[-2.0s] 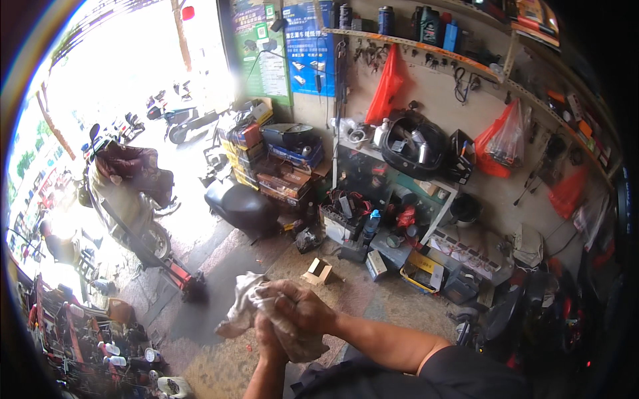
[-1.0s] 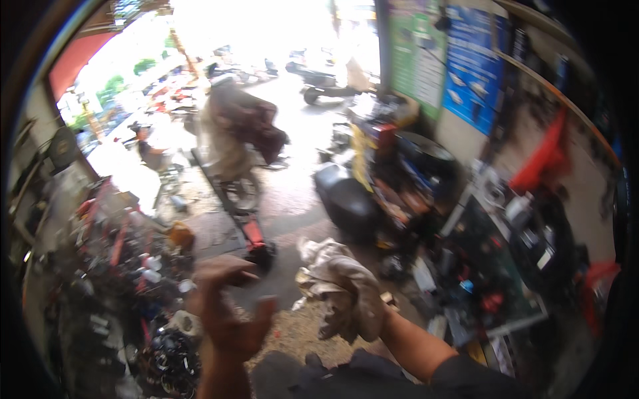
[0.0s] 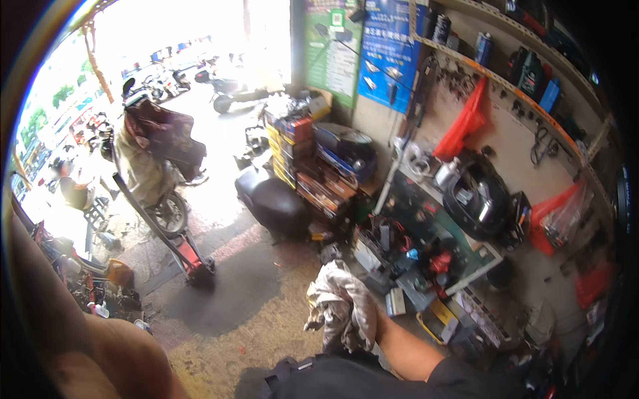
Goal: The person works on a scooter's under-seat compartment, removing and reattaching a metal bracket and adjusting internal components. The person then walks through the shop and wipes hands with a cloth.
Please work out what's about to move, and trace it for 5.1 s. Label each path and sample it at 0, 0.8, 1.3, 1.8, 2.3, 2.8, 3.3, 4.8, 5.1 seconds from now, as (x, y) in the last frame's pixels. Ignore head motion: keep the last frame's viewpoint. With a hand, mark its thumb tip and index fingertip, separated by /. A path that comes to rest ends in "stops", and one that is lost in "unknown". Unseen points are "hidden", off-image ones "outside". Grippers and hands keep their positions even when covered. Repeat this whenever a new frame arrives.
dirty white cloth: (341, 304) (317, 298) (334, 281) (332, 261) (253, 230) (221, 185) (191, 161) (200, 133) (208, 133)
left hand: (107, 260)/(75, 233) (49, 287)/(25, 266) (55, 251)/(27, 218) (248, 260)/(241, 247) (239, 223)/(252, 215) (226, 190)/(232, 188) (189, 165)/(192, 163) (199, 135)/(201, 130) (178, 147)/(177, 147)
right hand: (338, 278)/(333, 285) (305, 262)/(297, 270) (332, 257)/(319, 267) (320, 250)/(312, 256) (237, 236)/(232, 234) (216, 183)/(216, 175) (197, 141)/(192, 128) (203, 130)/(202, 132) (210, 128)/(210, 131)

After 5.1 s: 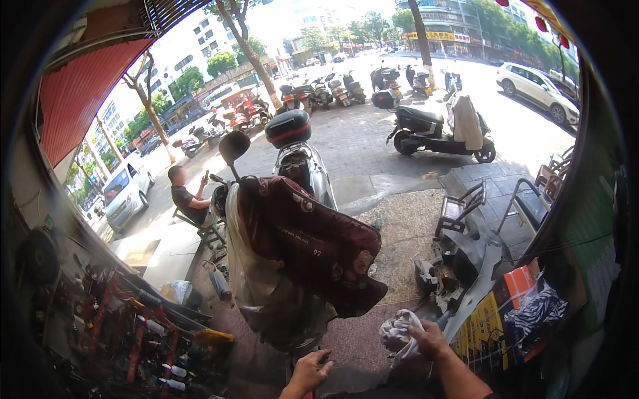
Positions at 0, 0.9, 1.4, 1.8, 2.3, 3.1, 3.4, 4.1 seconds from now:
dirty white cloth: (401, 334) (454, 322) (468, 306) (467, 297) (465, 297) (364, 282) (360, 262) (339, 253)
left hand: (334, 364)/(331, 350) (343, 306)/(345, 291) (324, 298)/(322, 283) (323, 301)/(320, 286) (330, 301)/(327, 287) (375, 301)/(382, 295) (368, 287)/(374, 280) (364, 270)/(361, 258)
right hand: (409, 328)/(406, 324) (469, 310)/(468, 304) (485, 296)/(483, 292) (484, 285)/(482, 283) (479, 285)/(476, 283) (367, 290)/(371, 269) (365, 269)/(368, 249) (359, 279)/(360, 255)

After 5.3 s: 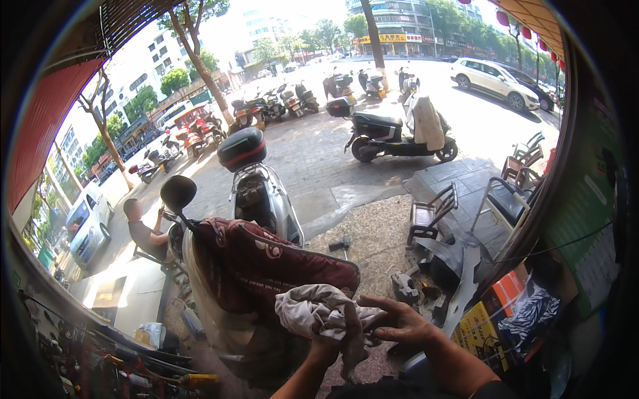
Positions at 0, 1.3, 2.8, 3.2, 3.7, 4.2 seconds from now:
dirty white cloth: (324, 315) (340, 322) (326, 306) (321, 313) (334, 314) (346, 311)
left hand: (354, 328)/(352, 315) (377, 335)/(374, 327) (347, 320)/(344, 311) (347, 322)/(343, 309) (367, 329)/(361, 314) (363, 337)/(375, 325)
right hand: (372, 337)/(359, 304) (367, 312)/(358, 301) (347, 330)/(342, 329) (372, 315)/(361, 299) (356, 326)/(355, 298) (359, 318)/(367, 289)

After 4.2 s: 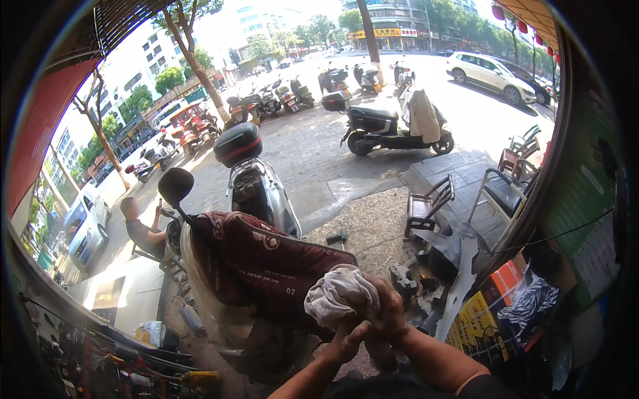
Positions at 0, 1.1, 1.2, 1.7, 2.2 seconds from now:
dirty white cloth: (344, 299) (339, 302) (338, 296) (403, 318) (407, 322)
left hand: (363, 325)/(374, 313) (358, 319)/(364, 322) (350, 305)/(357, 303) (303, 332)/(298, 324) (320, 338)/(317, 328)
right hand: (357, 306)/(365, 276) (359, 299)/(348, 284) (357, 295)/(348, 281) (416, 292)/(409, 292) (421, 299)/(419, 298)

